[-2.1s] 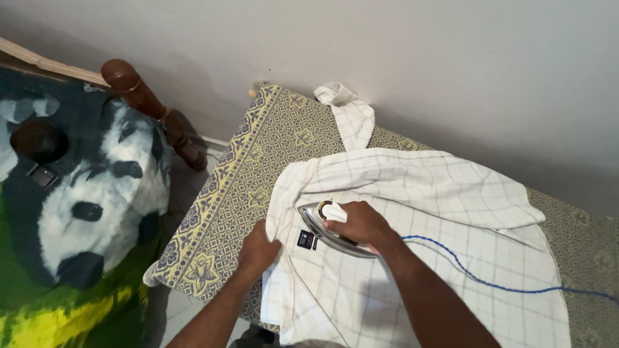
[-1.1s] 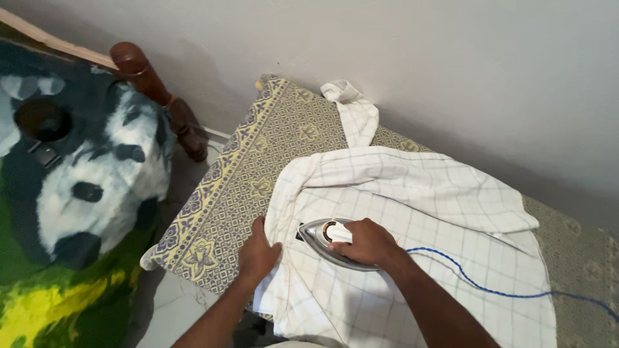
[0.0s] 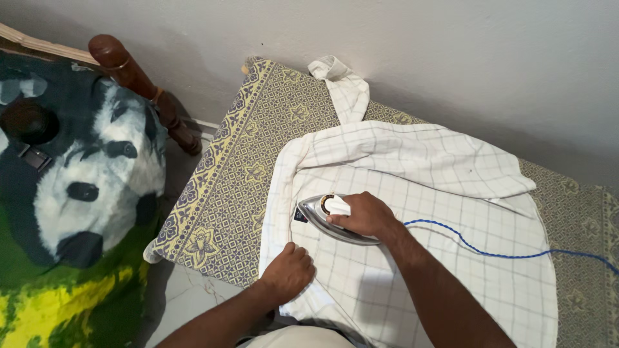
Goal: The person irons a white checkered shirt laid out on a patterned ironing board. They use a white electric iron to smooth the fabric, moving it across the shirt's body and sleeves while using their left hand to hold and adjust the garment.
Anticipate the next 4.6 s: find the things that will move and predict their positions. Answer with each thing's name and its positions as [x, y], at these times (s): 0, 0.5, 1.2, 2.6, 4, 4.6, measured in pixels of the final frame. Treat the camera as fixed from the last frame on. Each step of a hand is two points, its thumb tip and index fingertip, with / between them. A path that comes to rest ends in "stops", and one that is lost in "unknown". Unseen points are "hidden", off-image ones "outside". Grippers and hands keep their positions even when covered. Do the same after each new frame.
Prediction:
white and silver electric iron: [339, 218] [332, 237] [340, 233] [344, 250] [345, 219] [321, 229]
left hand: [302, 277]/[301, 273] [290, 285]/[287, 282] [310, 298]/[308, 293] [289, 303]/[299, 285] [277, 207]/[268, 197] [272, 203]/[269, 197]
right hand: [328, 220]/[338, 211] [323, 246]/[338, 236] [332, 241]/[345, 233] [332, 259]/[350, 247] [334, 200]/[346, 212] [307, 216]/[324, 217]

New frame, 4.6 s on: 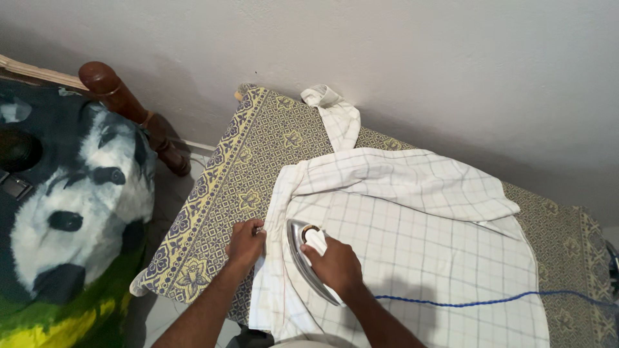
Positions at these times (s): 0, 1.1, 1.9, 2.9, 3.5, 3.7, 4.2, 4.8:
white and silver electric iron: [316, 260] [342, 255] [345, 235] [343, 214] [383, 223] [373, 225] [361, 221] [407, 240]
white checkered shirt: [393, 242] [389, 244] [397, 239] [401, 237] [408, 240] [405, 240] [404, 242] [412, 243]
left hand: [264, 233]/[261, 225] [274, 240]/[262, 244] [292, 168]/[291, 169] [293, 173]/[288, 173] [311, 162]/[298, 173] [314, 161]/[301, 172] [315, 166]/[301, 177] [316, 176]/[311, 172]
right hand: [302, 248]/[319, 247] [332, 250]/[344, 249] [335, 225]/[352, 219] [331, 199]/[345, 204] [375, 203]/[386, 211] [366, 202]/[377, 207] [356, 198]/[365, 205] [402, 216]/[410, 225]

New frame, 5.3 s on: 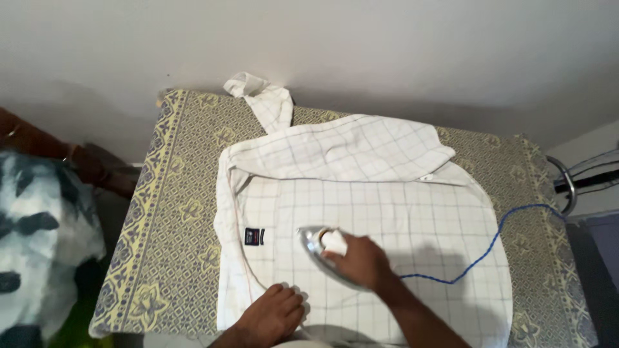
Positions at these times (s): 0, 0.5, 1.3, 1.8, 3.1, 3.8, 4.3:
white and silver electric iron: [337, 254] [342, 252] [344, 258] [333, 288] [366, 264] [359, 312] [363, 306]
white checkered shirt: [358, 218] [366, 226] [359, 234] [353, 245] [356, 233] [359, 242] [362, 238]
left hand: [296, 325]/[301, 311] outside/[291, 337] [298, 345]/[295, 342] outside [385, 347]/outside outside outside
right hand: [325, 257]/[341, 242] [331, 261]/[335, 246] [354, 269]/[348, 245] [351, 300]/[345, 289] [368, 280]/[358, 256] [358, 332]/[359, 302] [351, 313]/[352, 298]

